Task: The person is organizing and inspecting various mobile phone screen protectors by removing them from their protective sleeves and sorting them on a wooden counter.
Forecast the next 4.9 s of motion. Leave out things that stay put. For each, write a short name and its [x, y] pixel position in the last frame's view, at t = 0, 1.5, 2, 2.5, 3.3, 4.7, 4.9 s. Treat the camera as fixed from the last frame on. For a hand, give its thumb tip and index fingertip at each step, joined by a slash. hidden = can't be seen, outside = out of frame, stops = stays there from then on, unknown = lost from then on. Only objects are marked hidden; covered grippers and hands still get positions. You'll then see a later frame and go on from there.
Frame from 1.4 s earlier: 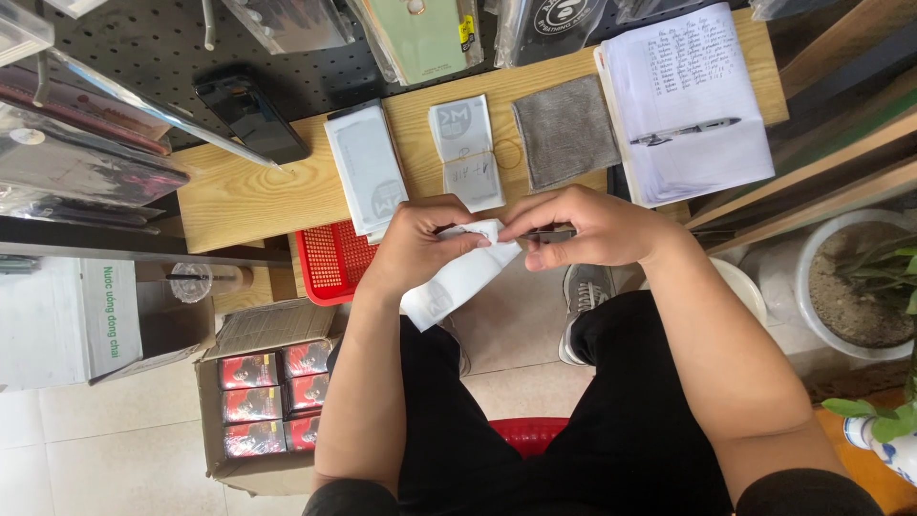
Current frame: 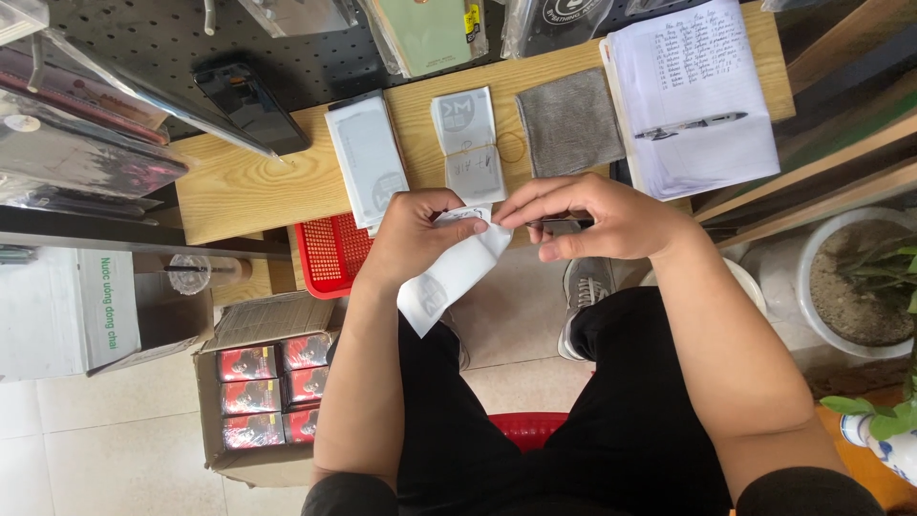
black glass screen protector: [562, 226] [590, 225] [572, 236] [583, 211] [563, 198] [485, 220] [462, 207]
white protective sleeve: [453, 272] [451, 260] [464, 236] [476, 231] [522, 277] [503, 302] [485, 294]
left hand: [489, 225]/[473, 226] [481, 221]/[470, 213] [468, 183]/[458, 183] [481, 201]/[479, 187] [521, 195]/[536, 206] [443, 192]/[491, 183] [419, 186]/[469, 169]
right hand: [536, 256]/[505, 229] [548, 210]/[526, 204] [528, 198]/[503, 195] [578, 123]/[523, 140] [626, 85]/[550, 116] [503, 226]/[471, 162] [482, 266]/[437, 212]

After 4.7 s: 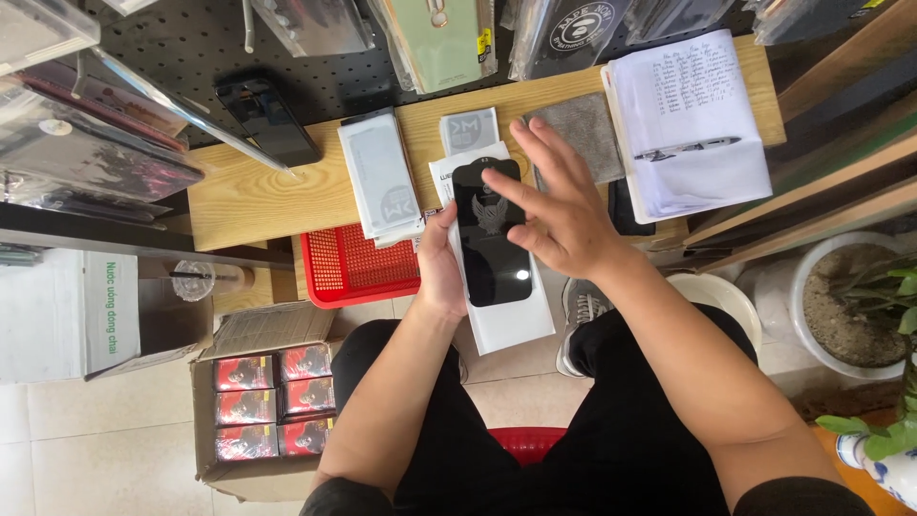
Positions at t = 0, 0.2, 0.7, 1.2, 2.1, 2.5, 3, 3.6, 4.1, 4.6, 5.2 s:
black glass screen protector: [491, 232] [469, 220] [428, 205] [492, 238] [450, 209] [498, 240] [496, 239] [477, 224] [428, 205] [391, 191] [408, 192]
white protective sleeve: [507, 312] [490, 304] [448, 295] [495, 315] [461, 300] [497, 317] [496, 318] [499, 305] [465, 282] [433, 257] [446, 263]
left hand: [452, 205]/[498, 197] [429, 198]/[477, 183] [390, 182]/[444, 159] [459, 205]/[504, 203] [403, 184]/[459, 169] [462, 193]/[511, 185] [459, 200]/[517, 191] [427, 184]/[480, 175] [378, 175]/[447, 152] [340, 174]/[378, 141] [350, 176]/[417, 147]
right hand: [511, 238]/[480, 176] [489, 275]/[448, 223] [460, 342]/[415, 292] [510, 245]/[470, 189] [464, 310]/[425, 260] [497, 251]/[468, 190] [509, 225]/[491, 158] [516, 212]/[498, 148] [490, 247]/[458, 198] [483, 284]/[450, 230] [483, 295]/[449, 241]

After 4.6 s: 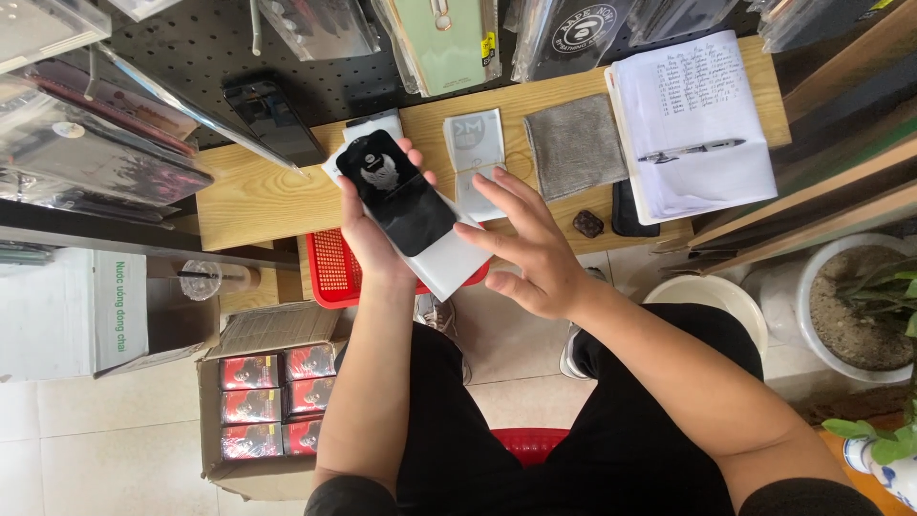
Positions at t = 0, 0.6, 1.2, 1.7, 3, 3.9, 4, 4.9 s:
black glass screen protector: [396, 192] [413, 193] [420, 193] [452, 197] [524, 228] [556, 218] stops
white protective sleeve: [437, 258] [449, 264] [453, 267] [460, 271] [486, 267] [474, 234] [480, 235] [480, 242]
left hand: [346, 175]/[383, 143] [355, 177]/[421, 149] [351, 168]/[420, 145] [421, 172]/[422, 142] [515, 218]/[486, 150] [461, 190]/[469, 169] [473, 181]/[479, 164] [474, 176]/[482, 193]
right hand: [486, 285]/[453, 231] [486, 295]/[452, 242] [486, 306]/[451, 252] [490, 308]/[451, 257] [540, 177]/[527, 135] [605, 160]/[536, 137] [599, 165]/[532, 141] [592, 154]/[532, 135]

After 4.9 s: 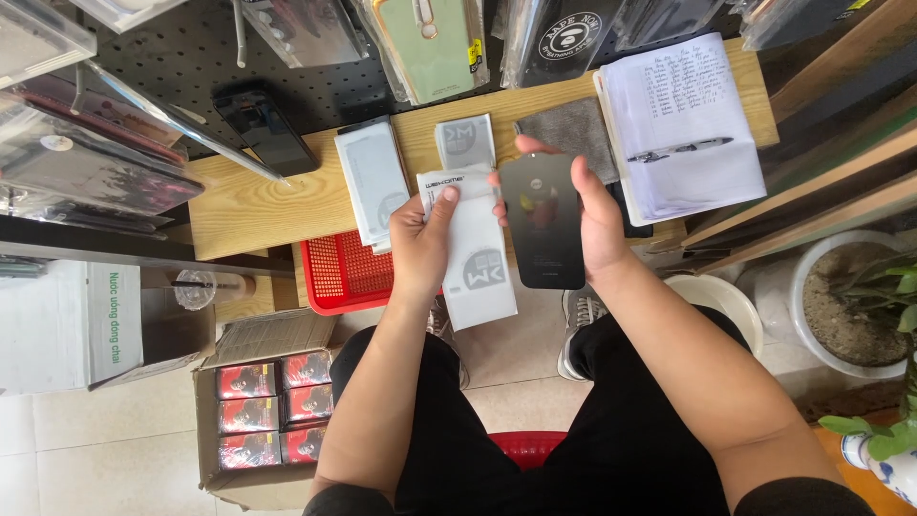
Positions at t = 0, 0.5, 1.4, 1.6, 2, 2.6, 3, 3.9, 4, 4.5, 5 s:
black glass screen protector: [542, 221] [582, 162] [574, 163] [561, 174] [556, 179] [558, 179] [540, 173] [511, 193] [504, 198] hidden hidden
white protective sleeve: [470, 247] [481, 248] [493, 285] [495, 288] [489, 282] [493, 292] [510, 303] [503, 311] [499, 304] [488, 286] [496, 247]
left hand: [463, 181]/[471, 198] [481, 204]/[486, 197] [503, 220]/[493, 235] [505, 223]/[501, 226] [504, 224]/[504, 219] [514, 228]/[508, 225] [520, 224]/[476, 249] [519, 208]/[520, 215] [511, 203]/[513, 210] [491, 205]/[489, 217] [517, 243]/[509, 229]
right hand: [578, 159]/[519, 140] [660, 106]/[620, 86] [653, 106]/[608, 105] [633, 109]/[601, 117] [615, 110]/[604, 136] [579, 132]/[603, 121] [567, 146]/[568, 105] [514, 185]/[506, 154] [509, 198]/[495, 169] [507, 236]/[499, 214] [524, 197]/[520, 176]

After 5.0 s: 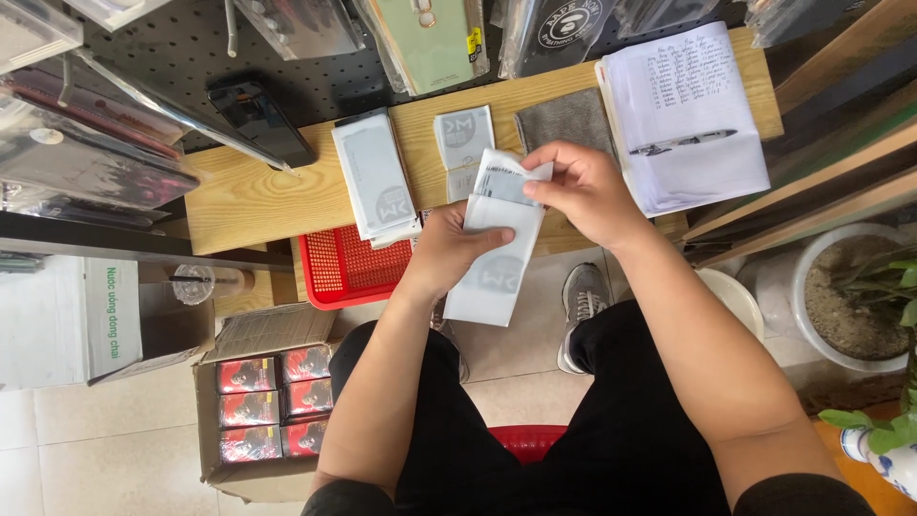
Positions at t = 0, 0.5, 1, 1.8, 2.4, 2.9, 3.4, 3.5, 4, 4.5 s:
white protective sleeve: [496, 241] [490, 249] [458, 229] [522, 212] [500, 259] [432, 211] [361, 166] [374, 157] [363, 171] [363, 171]
black smartphone: [261, 125] [261, 125] [261, 125] [261, 125] [261, 125] [261, 125] [261, 125] [261, 125] [249, 114] [247, 110]
left hand: [517, 237]/[509, 223] [512, 225]/[502, 208] [434, 169]/[446, 189] [502, 204]/[494, 223] [483, 187]/[487, 215] [417, 168]/[368, 148] [394, 178]/[339, 139] [400, 170]/[339, 140] [285, 115]/[198, 113] [301, 100]/[206, 98]
right hand: [525, 190]/[520, 168] [504, 216]/[499, 207] [465, 269]/[463, 262] [539, 163]/[530, 196] [499, 186]/[513, 214] [456, 236]/[463, 264] [470, 247]/[476, 248] [474, 243]/[478, 244] [483, 230]/[496, 236] [486, 226]/[501, 230]

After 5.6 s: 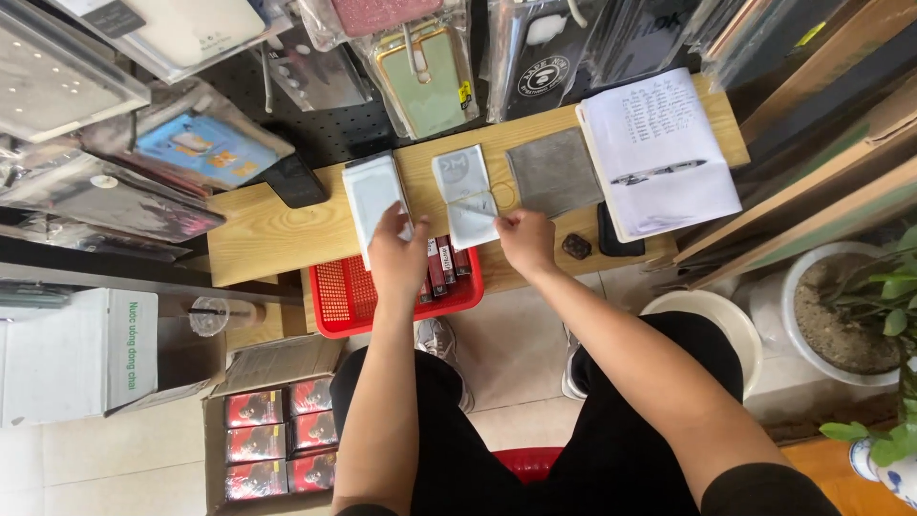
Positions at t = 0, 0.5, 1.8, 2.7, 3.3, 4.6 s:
bundle of sleeved screen protectors: [467, 196] [464, 215] [460, 247] [365, 227] [354, 232] [352, 232]
yellow rubber band: [468, 199] [468, 206] [460, 252] [492, 227] hidden [492, 265]
yellow rubber band: [502, 195] [502, 195] [502, 195] [502, 195] [496, 191] [495, 265]
left hand: [425, 217]/[399, 203] [463, 212]/[418, 200] [437, 213]/[487, 214] [316, 213]/[359, 194] [306, 220]/[351, 199] [315, 209]/[352, 197]
right hand: [496, 220]/[498, 227] [483, 237]/[495, 230] [480, 249]/[482, 255] [494, 225]/[498, 231] [494, 212]/[498, 200] [506, 265]/[507, 260]

